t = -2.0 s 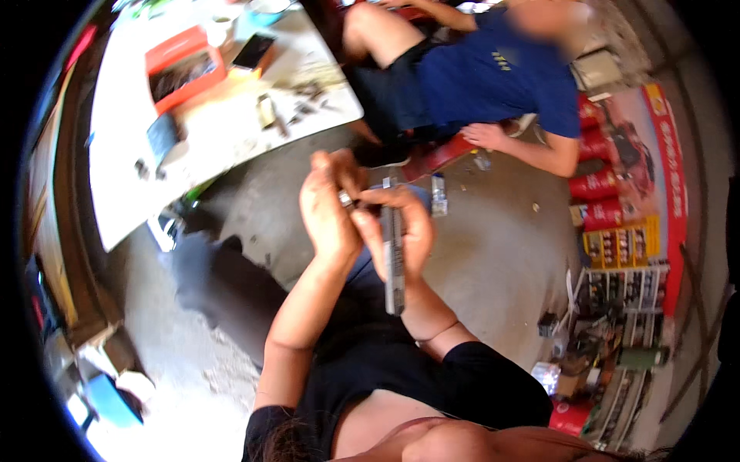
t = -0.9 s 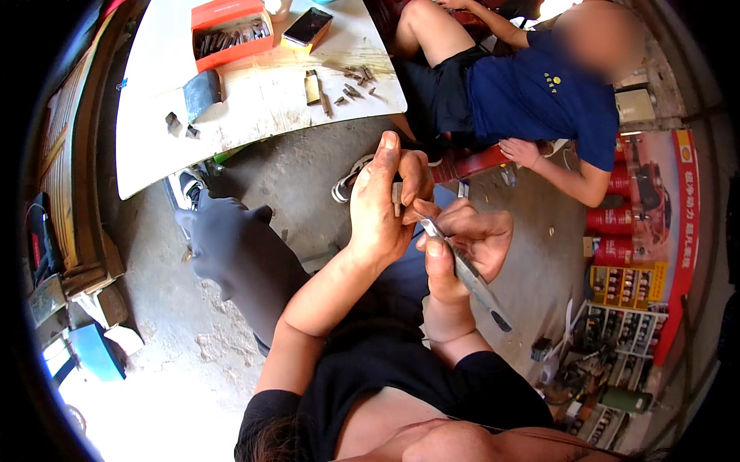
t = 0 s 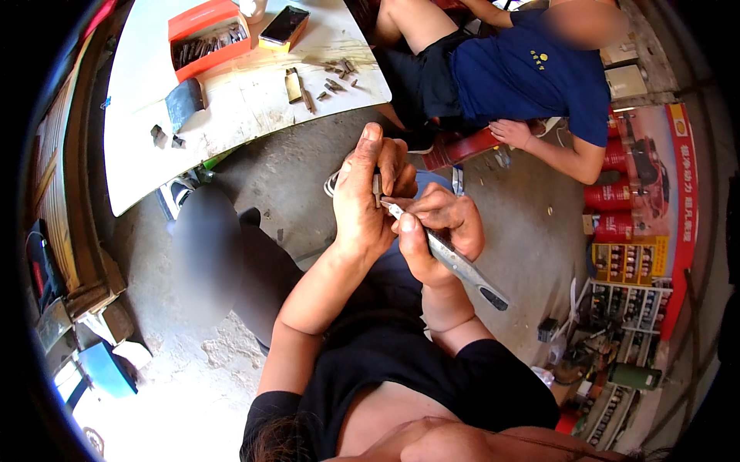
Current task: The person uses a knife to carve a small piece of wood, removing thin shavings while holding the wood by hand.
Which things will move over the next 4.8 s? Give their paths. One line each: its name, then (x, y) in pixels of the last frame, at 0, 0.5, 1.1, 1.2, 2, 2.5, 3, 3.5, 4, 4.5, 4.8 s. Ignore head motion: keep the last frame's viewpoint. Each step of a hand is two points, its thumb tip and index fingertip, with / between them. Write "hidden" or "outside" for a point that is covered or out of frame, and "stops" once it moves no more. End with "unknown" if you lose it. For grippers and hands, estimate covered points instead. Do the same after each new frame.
left hand: (365, 126)/(374, 183) (365, 127)/(373, 183) (362, 130)/(373, 189) (363, 130)/(375, 189) (351, 132)/(371, 186) unknown

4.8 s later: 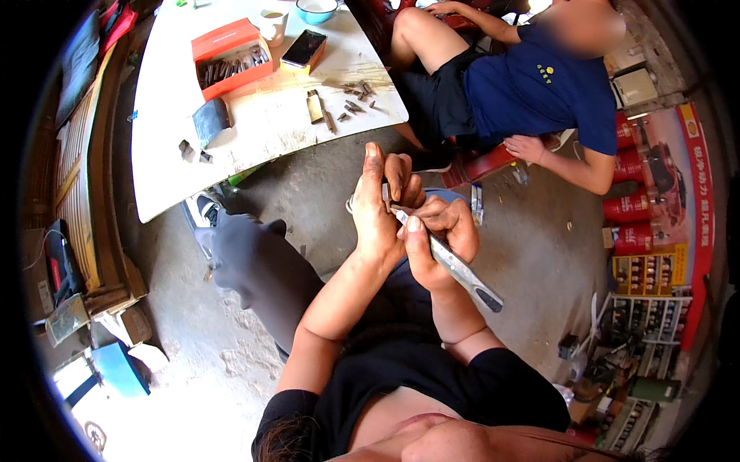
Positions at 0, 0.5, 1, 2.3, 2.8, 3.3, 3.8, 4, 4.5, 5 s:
silver utility knife: (449, 259) (449, 255) (451, 250) (453, 250) (445, 246) (453, 248) (455, 263) (456, 260) (452, 257) (460, 246)

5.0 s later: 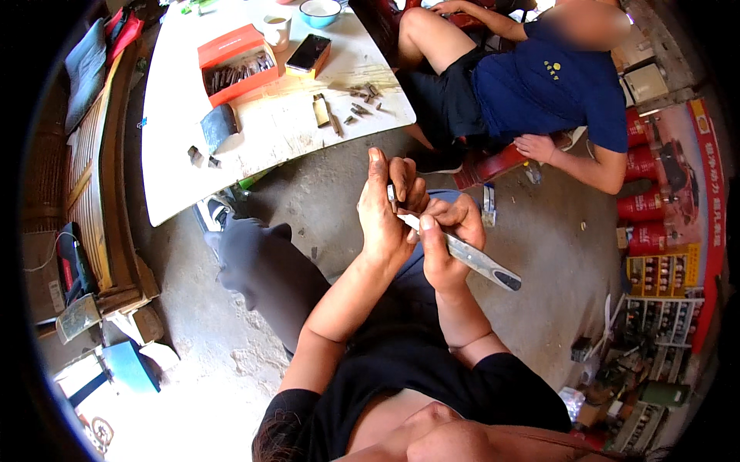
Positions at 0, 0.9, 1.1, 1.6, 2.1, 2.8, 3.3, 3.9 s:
silver utility knife: (460, 251) (398, 206) (384, 181) (335, 124) (321, 120) (321, 123) stops
small brown wood piece: (392, 198) (360, 187) (349, 171) (308, 160) stops
left hand: (368, 152)/(393, 197) (352, 179)/(352, 187) (342, 172)/(343, 171) (307, 162)/(310, 161) stops
right hand: (421, 218)/(436, 226) (363, 195)/(362, 196) (358, 172)/(356, 166) (317, 121)/(312, 141) (307, 139)/(315, 134) stops

